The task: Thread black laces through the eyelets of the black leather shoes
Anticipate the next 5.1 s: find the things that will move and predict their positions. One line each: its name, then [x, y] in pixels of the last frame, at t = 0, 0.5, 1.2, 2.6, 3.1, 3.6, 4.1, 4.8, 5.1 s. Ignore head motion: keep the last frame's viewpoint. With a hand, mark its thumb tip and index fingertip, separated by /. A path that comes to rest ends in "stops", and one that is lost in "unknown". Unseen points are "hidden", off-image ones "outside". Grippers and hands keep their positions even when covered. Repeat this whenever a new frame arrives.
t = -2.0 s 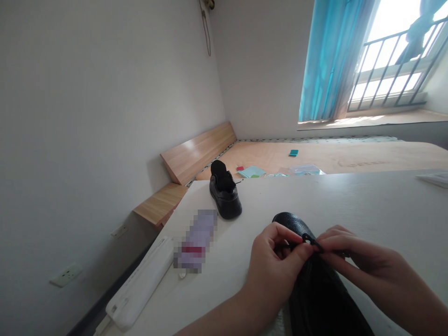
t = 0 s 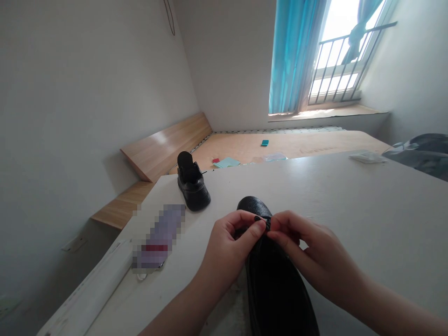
black shoelace: [265, 224] [266, 224] [264, 225] [267, 231] [271, 232] [270, 231] stops
left hand: [268, 222]/[264, 227] [268, 230]/[265, 226] [263, 235]/[265, 227] [257, 235]/[267, 238] [266, 234]/[267, 232] [269, 235]/[255, 245] [263, 224]/[251, 235] [265, 228]/[256, 246] [266, 231]/[254, 248]
right hand: [271, 230]/[274, 240] [272, 237]/[271, 242] [274, 231]/[270, 238] [268, 235]/[263, 238] [270, 230]/[268, 238] [268, 221]/[274, 237] [267, 220]/[271, 230] [269, 230]/[280, 245] [271, 233]/[281, 247]

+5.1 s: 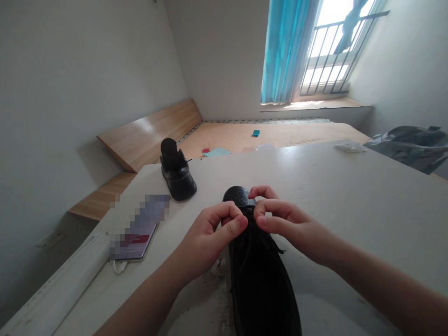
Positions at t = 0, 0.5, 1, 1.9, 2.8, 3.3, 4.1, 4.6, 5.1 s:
black leather shoe: [259, 264] [259, 264] [259, 264] [259, 264] [259, 264] [308, 229] [339, 198] [377, 159] [377, 159]
left hand: [248, 217]/[236, 235] [248, 216]/[236, 233] [249, 224]/[231, 240] [235, 204]/[228, 227] [223, 194]/[226, 214] [224, 197]/[225, 212] [230, 202]/[232, 217] [228, 205]/[233, 219] [229, 207]/[235, 222]
right hand: [254, 219]/[263, 232] [254, 234]/[260, 240] [250, 230]/[269, 236] [257, 210]/[267, 226] [266, 208]/[268, 210] [328, 259]/[350, 262] unknown

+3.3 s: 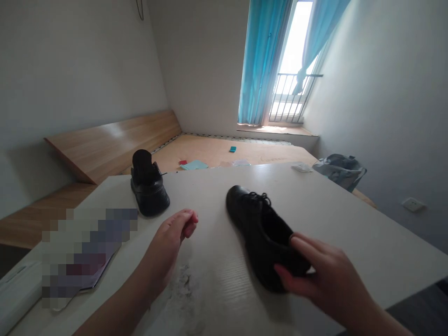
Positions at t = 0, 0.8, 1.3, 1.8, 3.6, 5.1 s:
black leather shoe: [265, 237] [295, 219] [331, 198] stops
black leather shoe: [150, 191] [150, 191] [150, 191] [150, 191] [150, 191] [249, 258]
left hand: [195, 211]/[195, 225] [200, 216]/[202, 230] [199, 219]/[203, 232] [200, 221]/[204, 235] [196, 226]/[196, 245] [212, 254]/[234, 228]

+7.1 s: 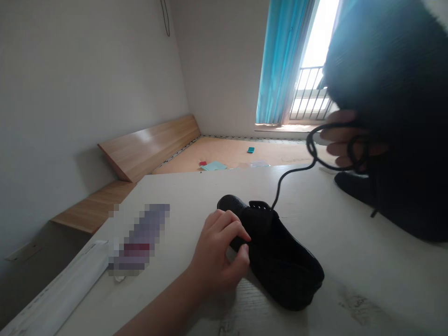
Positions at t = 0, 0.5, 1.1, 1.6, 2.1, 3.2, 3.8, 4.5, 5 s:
black leather shoe: [274, 254] [279, 258] [280, 258] [274, 257] [273, 259] [271, 261] [274, 258] [268, 263] [268, 264]
black insole: hidden hidden [333, 216] [316, 251] [311, 274] [299, 261] [306, 263] [317, 267] [320, 257]
left hand: [239, 245]/[246, 246] [257, 238]/[249, 231] [249, 216]/[251, 224] [257, 197]/[247, 208] [249, 213]/[255, 217] [253, 239]/[261, 211] [258, 243]/[260, 211] [276, 219]/[250, 235] [253, 210]/[239, 223]

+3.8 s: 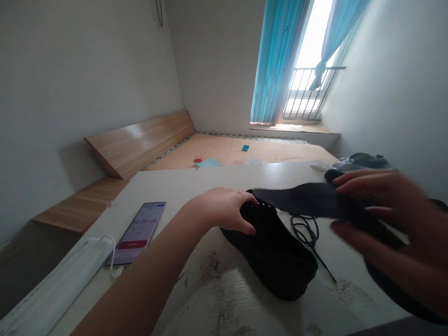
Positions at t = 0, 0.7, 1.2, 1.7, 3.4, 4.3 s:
black leather shoe: [272, 248] [266, 252] [266, 253] [266, 255] [266, 253] [264, 256]
black insole: [300, 252] [310, 254] [313, 246] [314, 244] hidden [303, 267]
left hand: [256, 235]/[257, 205] [274, 212]/[249, 228] [252, 205]/[238, 217] [252, 205]/[234, 214] [257, 216]/[246, 216] [245, 214]/[243, 219]

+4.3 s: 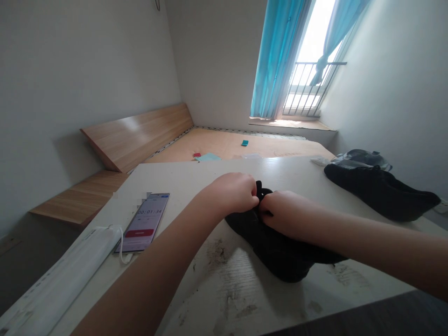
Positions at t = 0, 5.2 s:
left hand: [253, 202]/[250, 208] [255, 215]/[259, 209]

